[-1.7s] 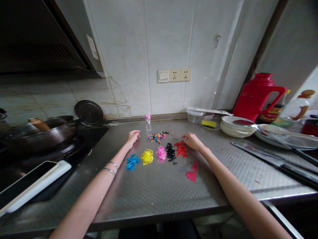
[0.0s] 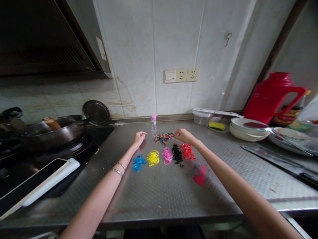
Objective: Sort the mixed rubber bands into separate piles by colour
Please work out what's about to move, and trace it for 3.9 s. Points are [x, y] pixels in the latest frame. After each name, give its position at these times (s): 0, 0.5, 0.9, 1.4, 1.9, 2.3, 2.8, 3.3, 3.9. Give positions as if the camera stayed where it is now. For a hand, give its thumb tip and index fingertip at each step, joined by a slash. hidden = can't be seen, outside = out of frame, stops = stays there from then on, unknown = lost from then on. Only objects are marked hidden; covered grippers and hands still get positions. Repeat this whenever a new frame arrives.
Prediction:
black rubber band: [173, 135] [178, 144] hidden hidden hidden hidden hidden hidden hidden
yellow rubber band: hidden hidden hidden [157, 139] [152, 149] hidden hidden hidden hidden
left hand: [144, 136]/[147, 135] [147, 135]/[149, 135] [158, 143]/[158, 143] [157, 140]/[157, 142] [151, 148]/[152, 149] [143, 137]/[143, 138] stops
right hand: [176, 137]/[174, 137] [181, 144]/[179, 144] [185, 143]/[182, 143] [186, 143]/[183, 142] [186, 142]/[182, 141] [183, 142]/[180, 142] [176, 142]/[172, 141] [163, 142]/[163, 142] [158, 143]/[157, 143]

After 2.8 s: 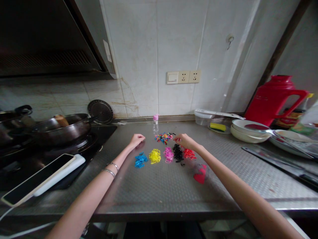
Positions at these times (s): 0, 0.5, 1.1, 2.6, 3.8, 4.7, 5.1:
left hand: [145, 138]/[145, 139] [145, 139]/[145, 140] [145, 139]/[145, 140] [151, 138]/[154, 137] unknown
right hand: [177, 142]/[173, 141] [165, 141]/[164, 142] [160, 142]/[159, 142] [190, 140]/[188, 139] [192, 140]/[189, 139] [190, 141]/[187, 140] [181, 139]/[179, 138]

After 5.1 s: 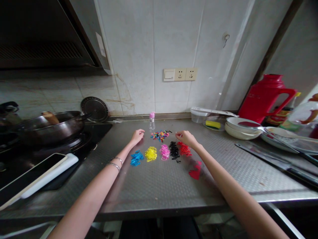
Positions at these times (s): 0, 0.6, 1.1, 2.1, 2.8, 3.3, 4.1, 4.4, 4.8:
red rubber band: hidden hidden [168, 134] [173, 135] [164, 135] [164, 134] [183, 138] hidden hidden
left hand: [142, 134]/[145, 132] [142, 134]/[146, 133] [142, 134]/[146, 134] [143, 134]/[146, 134] [162, 138]/[164, 138] [163, 137]/[163, 138] [157, 136]/[157, 137] [155, 135]/[156, 136] [157, 134]/[158, 134]
right hand: [177, 136]/[176, 136] [169, 135]/[168, 135] [169, 134]/[169, 135] [174, 135]/[173, 136] [165, 136]/[164, 137] [165, 135]/[164, 137] [184, 140]/[183, 141] [180, 138]/[181, 139] [182, 134]/[181, 135]

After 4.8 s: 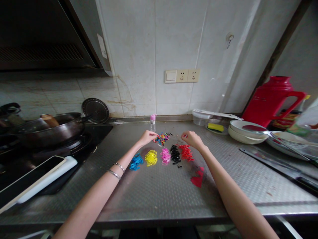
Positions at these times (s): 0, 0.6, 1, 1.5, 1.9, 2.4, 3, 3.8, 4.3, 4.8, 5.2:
left hand: [158, 137]/[159, 137] [184, 144]/[186, 145] [176, 144]/[175, 144] [179, 143]/[177, 144] [171, 134]/[172, 136] [147, 129]/[148, 135] [146, 131]/[147, 136] [146, 132]/[147, 136] [147, 132]/[147, 137] [152, 135]/[152, 137] [156, 141]/[156, 141]
right hand: [183, 138]/[182, 138] [185, 137]/[184, 137] [187, 137]/[185, 137] [187, 137]/[186, 137] [188, 137]/[186, 138] [181, 138]/[179, 138] [163, 146]/[159, 144] [164, 143]/[158, 143] [170, 137]/[167, 138] [171, 136]/[169, 138] [175, 137]/[172, 137]

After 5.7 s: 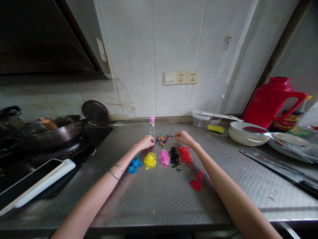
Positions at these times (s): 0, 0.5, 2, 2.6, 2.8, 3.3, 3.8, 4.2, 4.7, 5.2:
red rubber band: hidden [155, 144] [181, 147] hidden hidden hidden hidden hidden hidden hidden
black rubber band: hidden hidden hidden hidden hidden hidden [169, 139] [171, 138] [167, 139] [163, 143]
left hand: [155, 144]/[155, 145] [155, 144]/[155, 145] [180, 148]/[181, 148] [160, 136]/[159, 142] [142, 133]/[143, 137] [139, 135]/[142, 138] [139, 135]/[142, 139] [140, 136]/[142, 139] [148, 137]/[148, 138] [164, 146]/[164, 147]
right hand: [177, 139]/[174, 138] [178, 139]/[175, 138] [181, 135]/[178, 132] [182, 137]/[179, 135] [179, 138]/[176, 135] [170, 140]/[170, 140] [170, 139]/[169, 139] [172, 137]/[171, 138] [168, 139]/[167, 139] [166, 142]/[164, 143]

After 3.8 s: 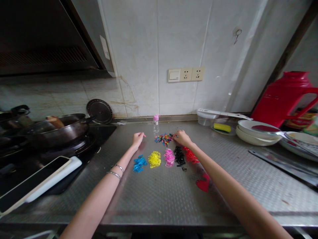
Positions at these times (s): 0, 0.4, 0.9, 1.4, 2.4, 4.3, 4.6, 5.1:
black rubber band: [173, 137] [175, 136] [172, 138] [168, 141] [177, 144] hidden hidden hidden
left hand: [143, 134]/[146, 137] [144, 134]/[146, 137] [152, 135]/[152, 137] [169, 145]/[169, 146] [176, 146]/[177, 146] [166, 140]/[166, 143] [147, 134]/[148, 136] [146, 135]/[148, 138]
right hand: [175, 138]/[174, 138] [177, 136]/[176, 137] [173, 137]/[171, 138] [171, 141]/[168, 142] [182, 137]/[180, 137] [185, 139]/[183, 138] [184, 139]/[183, 139] [181, 136]/[177, 134]

